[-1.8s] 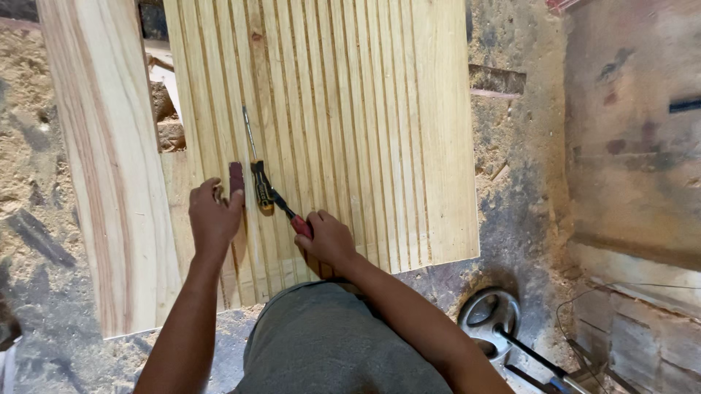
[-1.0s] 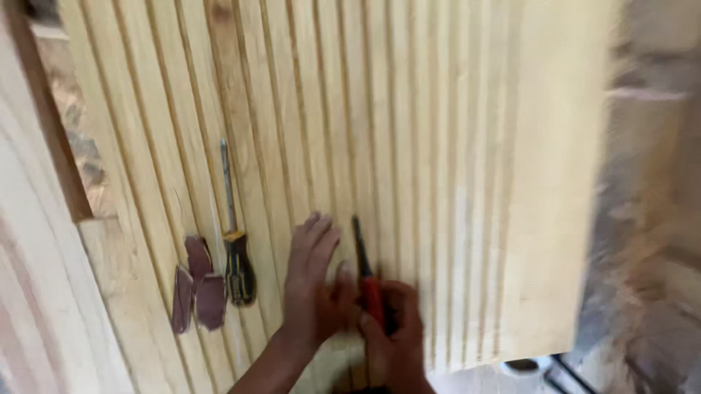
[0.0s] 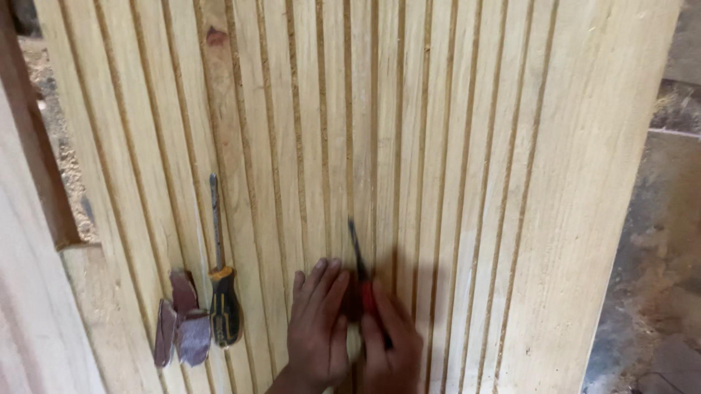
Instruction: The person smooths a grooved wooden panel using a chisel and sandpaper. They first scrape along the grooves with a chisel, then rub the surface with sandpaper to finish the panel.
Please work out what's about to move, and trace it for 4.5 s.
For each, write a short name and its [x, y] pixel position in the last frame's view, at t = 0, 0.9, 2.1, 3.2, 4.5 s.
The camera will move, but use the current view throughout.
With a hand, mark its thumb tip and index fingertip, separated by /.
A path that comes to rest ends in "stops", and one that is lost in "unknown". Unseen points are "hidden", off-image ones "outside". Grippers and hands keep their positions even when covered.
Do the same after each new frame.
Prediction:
red-handled chisel: [365, 287] [369, 268] [368, 204] [370, 31] [365, 110]
left hand: [341, 316]/[341, 276] [340, 308]/[345, 274] [345, 299]/[349, 270] [347, 295]/[351, 270] [343, 288]/[347, 262]
right hand: [372, 316]/[377, 284] [379, 289]/[385, 260] [370, 226]/[378, 198] [374, 70]/[378, 46] [370, 136]/[364, 119]

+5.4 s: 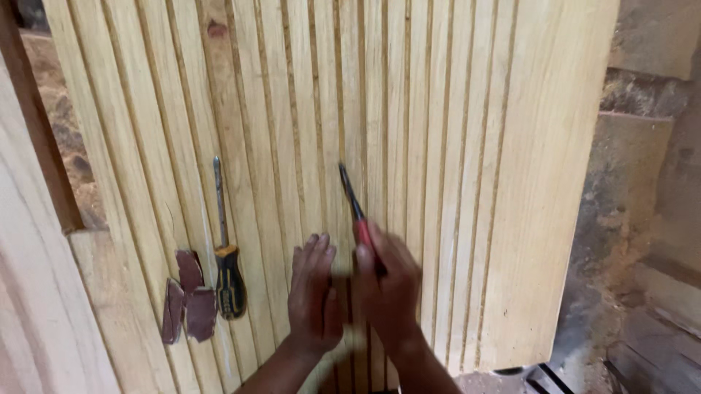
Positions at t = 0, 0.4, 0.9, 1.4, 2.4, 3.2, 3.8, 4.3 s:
red-handled chisel: [359, 223] [357, 212] [360, 191] [363, 215] [427, 111] [338, 252] [340, 260] [339, 244]
black and yellow screwdriver: [227, 254] [227, 254] [227, 254] [227, 254] [227, 254] [194, 228] [200, 226] [200, 226]
left hand: [331, 289]/[330, 251] [329, 288]/[329, 251] [330, 285]/[331, 249] [332, 286]/[333, 248] [315, 288]/[307, 258] [221, 273]/[181, 245] [294, 228]/[268, 192] [294, 228]/[267, 191]
right hand: [369, 252]/[366, 230] [361, 236]/[360, 212] [365, 225]/[360, 206] [369, 228]/[371, 200] [418, 141]/[427, 117] [347, 276]/[346, 248] [344, 262]/[341, 237] [343, 263]/[344, 241]

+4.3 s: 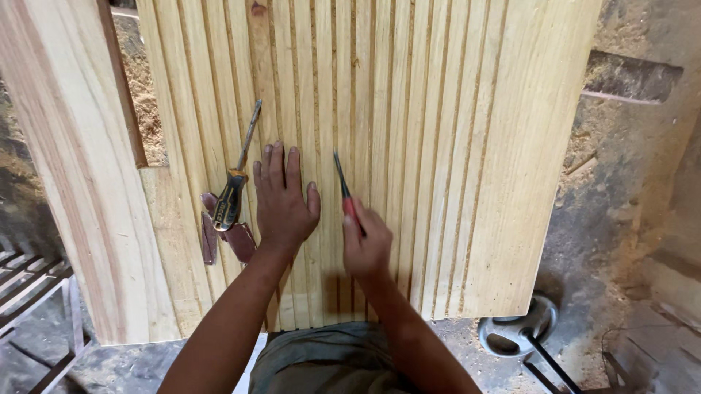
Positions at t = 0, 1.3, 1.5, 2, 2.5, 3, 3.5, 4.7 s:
red-handled chisel: [347, 200] [350, 182] [348, 209] [345, 213] [358, 161] [344, 200] [347, 188] [345, 158]
right hand: [349, 217]/[352, 198] [354, 199]/[355, 180] [350, 221]/[352, 202] [348, 221]/[347, 203] [354, 182]/[364, 159] [343, 219]/[350, 195] [345, 204]/[349, 185] [341, 166]/[350, 142]

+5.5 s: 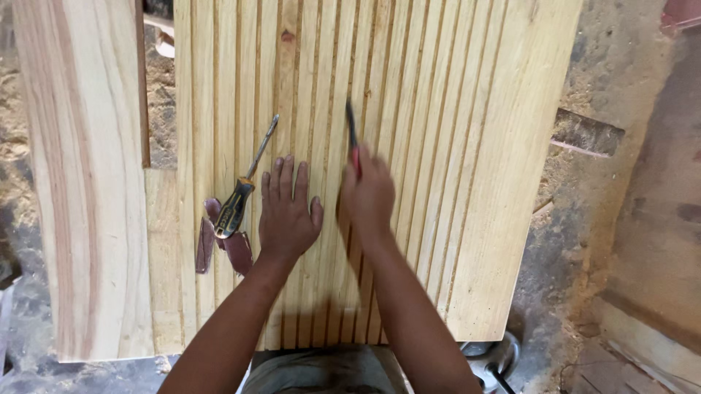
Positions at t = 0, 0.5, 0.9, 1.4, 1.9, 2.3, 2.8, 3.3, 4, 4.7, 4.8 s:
red-handled chisel: [354, 149] [358, 111] [358, 199] [335, 198] [330, 201] [332, 154] [329, 175] [333, 140] [335, 117] [340, 60] [337, 61]
left hand: [316, 197]/[301, 161] [316, 197]/[300, 161] [316, 197]/[301, 162] [310, 196]/[300, 165] [303, 195]/[297, 161] stops
right hand: [351, 164]/[358, 151] [357, 123]/[356, 128] [353, 218]/[361, 197] [335, 214]/[339, 192] [326, 224]/[337, 201] [325, 183]/[334, 164] [327, 180]/[338, 157] [330, 159]/[341, 136] [331, 140]/[340, 113] [335, 86]/[343, 69] [336, 82]/[347, 61]

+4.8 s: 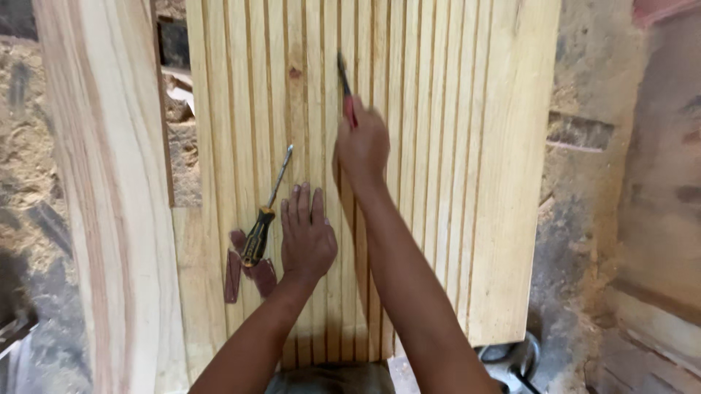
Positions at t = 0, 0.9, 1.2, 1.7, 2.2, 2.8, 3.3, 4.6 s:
red-handled chisel: [347, 98] [349, 47] [350, 39] [352, 162] [353, 148] [350, 90] [448, 137] [473, 160]
black and yellow screwdriver: [266, 212] [266, 212] [266, 212] [266, 212] [266, 212] [266, 212] [266, 212] [214, 269]
folded maroon sandpaper strip: [238, 240] [238, 240] [238, 240] [238, 240] [238, 240] [238, 240] [238, 240] [259, 235]
left hand: [325, 220]/[316, 189] [326, 221]/[316, 188] [326, 221]/[317, 188] [327, 219]/[317, 187] [327, 219]/[318, 186] [327, 220]/[318, 189] [302, 234]/[286, 203] [213, 288]/[201, 283]
right hand: [348, 117]/[356, 98] [347, 70]/[349, 60] [345, 60]/[347, 56] [349, 184]/[357, 161] [350, 158]/[359, 134] [349, 111]/[355, 91] [436, 147]/[453, 131] [257, 277]/[245, 256]

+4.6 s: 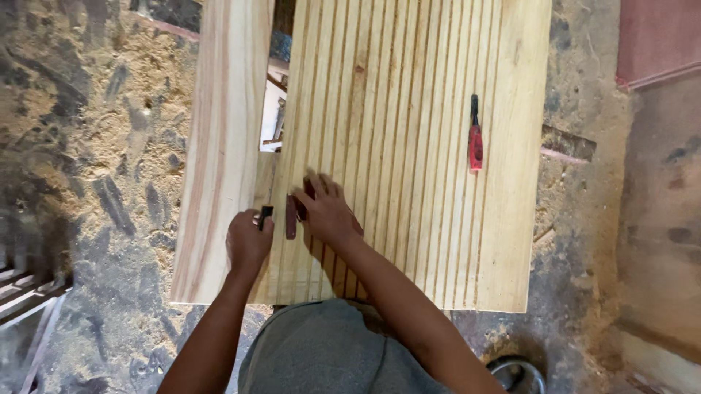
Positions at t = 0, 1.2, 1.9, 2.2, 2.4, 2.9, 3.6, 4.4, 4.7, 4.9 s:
wide maroon sandpaper piece: [302, 210] [335, 239] [348, 243] [353, 242] [348, 244] [347, 253] [316, 231] stops
folded maroon sandpaper strip: [308, 188] [351, 222] [372, 224] [368, 236] [361, 243] [382, 224] [373, 217] [377, 127] [384, 92] [380, 108]
left hand: [269, 217]/[259, 215] [299, 224]/[297, 219] [353, 240]/[347, 228] [345, 235]/[345, 222] [343, 236]/[343, 223] [347, 243]/[345, 228] [338, 161]/[328, 136] [343, 119]/[331, 91] stops
right hand: [307, 210]/[303, 189] [358, 236]/[357, 227] [373, 233]/[372, 234] [363, 236]/[363, 236] [358, 236]/[356, 238] [372, 226]/[375, 225] [371, 214]/[371, 221] [379, 114]/[380, 118] [385, 88]/[383, 92] [381, 98]/[383, 92]

